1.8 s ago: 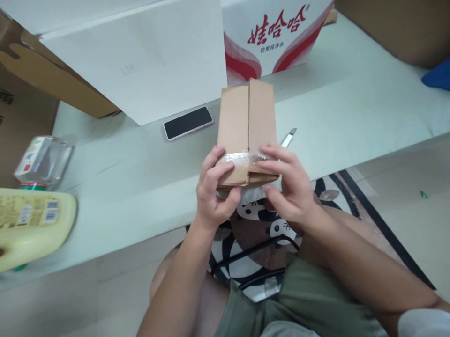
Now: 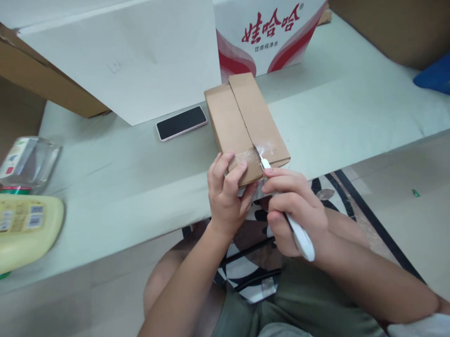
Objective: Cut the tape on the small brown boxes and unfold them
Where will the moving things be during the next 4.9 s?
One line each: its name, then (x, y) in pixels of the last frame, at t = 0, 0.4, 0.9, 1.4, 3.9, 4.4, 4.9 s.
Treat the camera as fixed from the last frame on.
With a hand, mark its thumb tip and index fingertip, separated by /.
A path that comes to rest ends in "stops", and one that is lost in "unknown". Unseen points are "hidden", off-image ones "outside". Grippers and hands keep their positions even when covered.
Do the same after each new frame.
small brown cardboard box: (246, 127) (243, 129) (224, 126) (208, 130) (195, 153) outside hidden
white utility knife: (285, 206) (304, 203) (279, 152) (272, 147) stops
left hand: (255, 181)/(247, 165) (251, 179)/(240, 164) (217, 180)/(208, 163) (172, 171)/(161, 157) (132, 155)/(149, 152) (134, 153)/(158, 159) (148, 149)/(166, 158)
right hand: (271, 212)/(266, 216) (302, 214)/(292, 219) (261, 161)/(268, 152) (257, 168)/(253, 156) (255, 167)/(260, 167) (448, 127)/outside (307, 149)/(307, 139)

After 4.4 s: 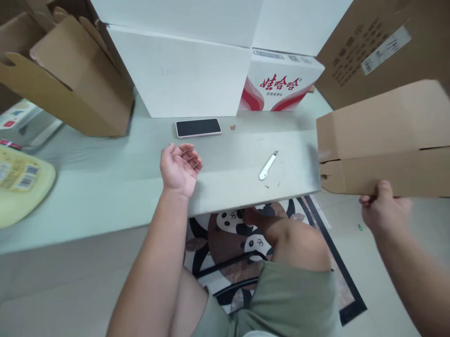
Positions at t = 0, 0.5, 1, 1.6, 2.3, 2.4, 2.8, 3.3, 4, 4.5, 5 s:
small brown cardboard box: (74, 80) (74, 80) (74, 80) (74, 80) (74, 80) (88, 80) (97, 110) (195, 166) (195, 160) (206, 152) (216, 154)
left hand: (172, 140)/(187, 149) (183, 140)/(192, 151) (204, 168)/(206, 174) (190, 199)/(189, 186) (101, 103)/(56, 74) (98, 87)/(60, 75) (103, 122)/(88, 132) (179, 236)/(159, 248) (175, 173)/(177, 172) (199, 162)/(184, 146) (197, 177)/(169, 138)
right hand: (375, 171)/(387, 185) (294, 172)/(295, 165) (296, 180)/(293, 170) (296, 181)/(294, 171) (293, 182)/(291, 172) (294, 181)/(291, 172) (293, 181)/(291, 172) (287, 174)/(284, 165) (256, 160)/(258, 146) (266, 151)/(273, 136) (261, 156)/(271, 132)

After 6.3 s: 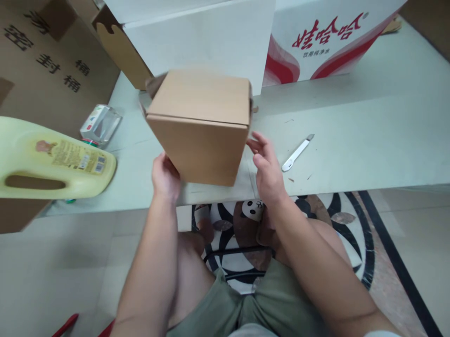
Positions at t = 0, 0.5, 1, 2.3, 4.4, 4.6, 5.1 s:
small brown cardboard box: (202, 126) (232, 141) (237, 143) (242, 138) (247, 138) (249, 140) (252, 140)
white utility knife: (297, 153) (297, 153) (297, 153) (288, 193) hidden hidden hidden
right hand: (253, 154)/(250, 130) (256, 173)/(243, 155) (270, 159)/(257, 151) (283, 203)/(273, 181) (303, 155)/(281, 144) (285, 156)/(283, 147) (312, 141)/(303, 153)

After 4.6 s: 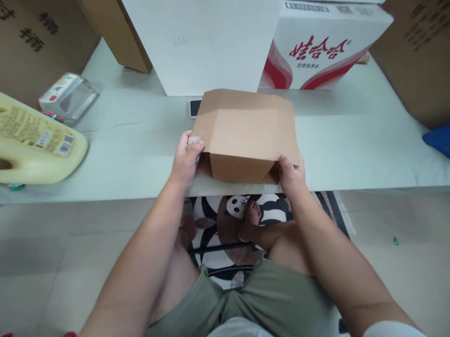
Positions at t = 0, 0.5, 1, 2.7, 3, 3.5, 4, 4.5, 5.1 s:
small brown cardboard box: (246, 136) (249, 136) (224, 157) outside hidden hidden hidden hidden hidden
small brown cardboard box: (120, 36) (120, 36) (120, 36) (120, 36) (120, 36) (120, 36) (120, 36) (39, 53) (158, 121)
right hand: (279, 154)/(275, 147) (303, 142)/(293, 154) (296, 143)/(285, 156) (416, 107)/(432, 99) (311, 154)/(314, 146) (313, 161)/(309, 154) (224, 97)/(226, 91) (94, 63)/(62, 20) (217, 118)/(205, 115)

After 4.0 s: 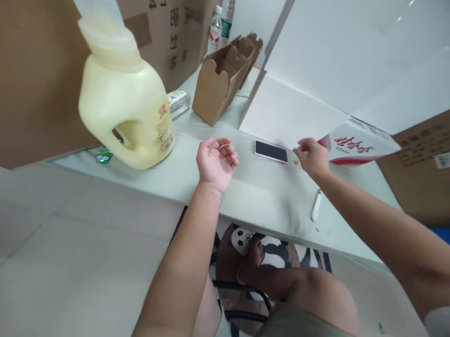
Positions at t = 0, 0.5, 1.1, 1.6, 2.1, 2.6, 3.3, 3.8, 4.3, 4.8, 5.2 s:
small brown cardboard box: (219, 86) (218, 88) (275, 158) (294, 178) (287, 176) (285, 183) (265, 168) (299, 169) (297, 164) (313, 184) (305, 181)
left hand: (211, 134)/(225, 144) (213, 135)/(224, 144) (219, 130)/(226, 133) (275, 148)/(274, 157) (291, 164)/(273, 148) (285, 169)/(281, 149) (265, 153)/(262, 144) (265, 162)/(262, 162) (285, 167)/(270, 185) (305, 186)/(296, 169) (315, 202)/(313, 190)
right hand: (295, 150)/(297, 146) (226, 99)/(225, 72) (322, 173)/(314, 168) (336, 199)/(325, 189) (335, 208)/(340, 195) (332, 209)/(346, 193) (333, 203)/(330, 187) (344, 217)/(358, 194) (336, 214)/(330, 193) (337, 214)/(334, 198) (333, 203)/(326, 197)

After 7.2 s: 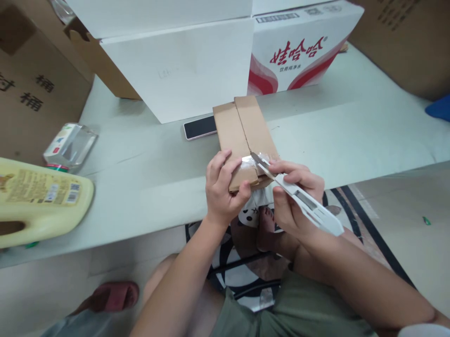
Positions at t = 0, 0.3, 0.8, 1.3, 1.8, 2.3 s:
small brown cardboard box: (245, 142) (245, 142) (246, 142) (247, 144) (245, 142) (234, 140)
white utility knife: (297, 195) (296, 196) (294, 210) (291, 209) (375, 232) (274, 155)
left hand: (247, 182)/(242, 161) (248, 182)/(242, 161) (246, 183)/(242, 162) (245, 181)/(242, 161) (240, 180)/(237, 159) (223, 177)/(222, 156)
right hand: (272, 190)/(279, 183) (270, 191)/(274, 183) (269, 200)/(264, 195) (266, 196)/(258, 186) (321, 206)/(337, 184) (273, 161)/(264, 150)

